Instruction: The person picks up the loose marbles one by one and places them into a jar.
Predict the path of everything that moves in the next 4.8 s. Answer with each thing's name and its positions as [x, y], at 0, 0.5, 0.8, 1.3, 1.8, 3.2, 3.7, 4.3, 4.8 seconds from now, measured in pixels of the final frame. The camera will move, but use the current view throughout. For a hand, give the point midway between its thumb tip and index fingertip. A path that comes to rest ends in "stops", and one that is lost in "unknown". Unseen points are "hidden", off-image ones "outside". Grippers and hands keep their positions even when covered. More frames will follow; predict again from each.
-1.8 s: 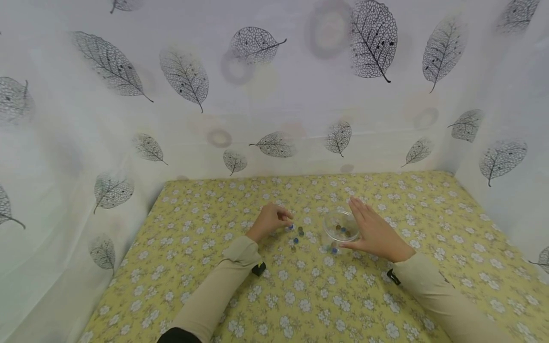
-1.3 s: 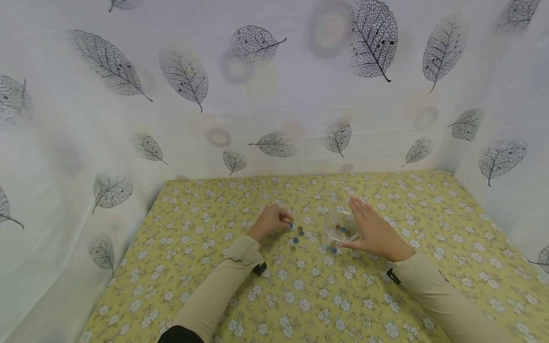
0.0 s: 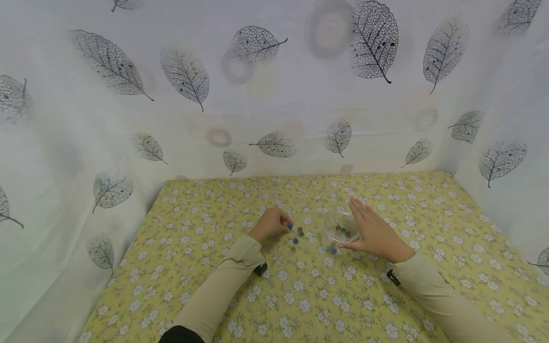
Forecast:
bright blue glass marble: [290, 227] [290, 227] [290, 226] [291, 223] [293, 221] [300, 220] [306, 221] [317, 221] [323, 222]
left hand: [291, 229] [292, 229] [292, 229] [293, 226] [295, 224] [301, 223] [307, 223] [319, 224] [326, 224]

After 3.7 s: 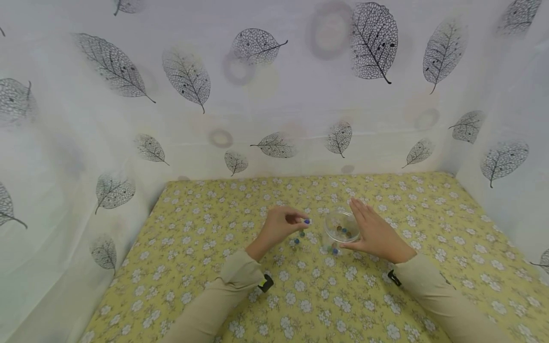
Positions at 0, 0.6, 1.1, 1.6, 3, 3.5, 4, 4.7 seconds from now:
bright blue glass marble: [307, 221] [317, 222] [324, 223] [329, 222] [331, 222] [330, 223] hidden hidden
left hand: [308, 223] [320, 224] [327, 225] stops

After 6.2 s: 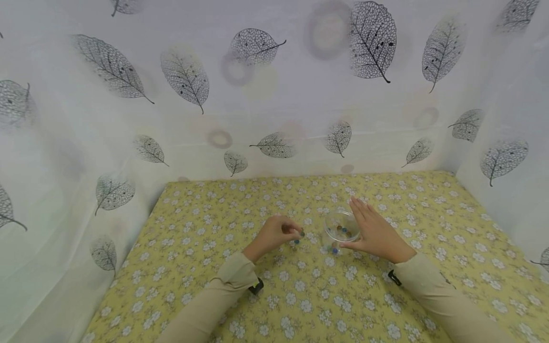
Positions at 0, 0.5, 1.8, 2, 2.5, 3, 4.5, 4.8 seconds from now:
teal glass marble: [297, 241] hidden [296, 240] [295, 240] [293, 240] [292, 239] [305, 222] [309, 220]
left hand: [301, 236] [299, 239] [300, 246] [299, 246] [295, 245] [294, 244] [307, 227] [311, 225]

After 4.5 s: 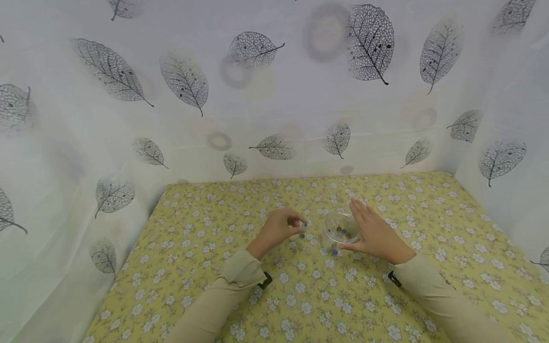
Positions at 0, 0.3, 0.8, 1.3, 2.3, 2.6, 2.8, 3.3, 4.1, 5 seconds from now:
teal glass marble: [305, 224] [309, 222] [316, 222] [320, 221] [327, 222] [329, 223] [329, 224] hidden hidden hidden
left hand: [306, 228] [311, 227] [318, 226] [322, 224] [330, 225] [331, 226] [332, 226] [331, 222] [314, 216] [290, 221]

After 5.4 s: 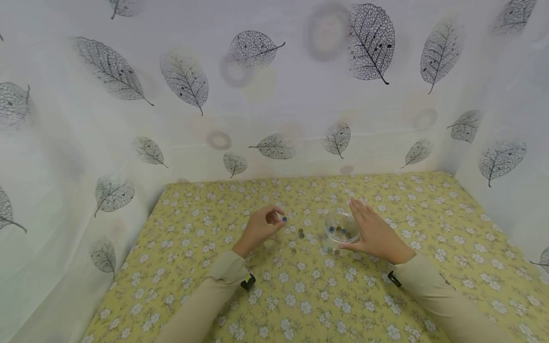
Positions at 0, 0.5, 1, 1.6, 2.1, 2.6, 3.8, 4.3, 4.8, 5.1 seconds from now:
dark blue glass marble: [285, 219] [285, 219] [285, 219] [285, 219] [284, 219] [285, 219] [286, 218] [294, 223] [308, 225] [319, 226]
left hand: [285, 220] [285, 219] [285, 217] [285, 219] [285, 221] [286, 223] [287, 222] [296, 226] [309, 229] [321, 229]

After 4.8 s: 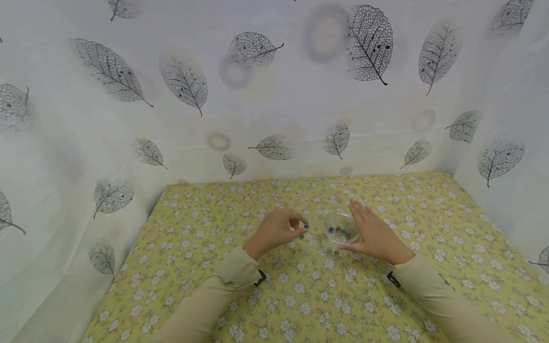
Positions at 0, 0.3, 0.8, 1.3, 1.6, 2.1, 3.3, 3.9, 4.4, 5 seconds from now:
dark blue glass marble: [307, 226] [318, 226] [325, 225] [327, 225] [328, 226] hidden hidden hidden hidden hidden
left hand: [308, 229] [320, 229] [327, 227] [329, 228] [329, 228] [328, 227] [299, 235] [297, 246] [296, 252] [295, 255]

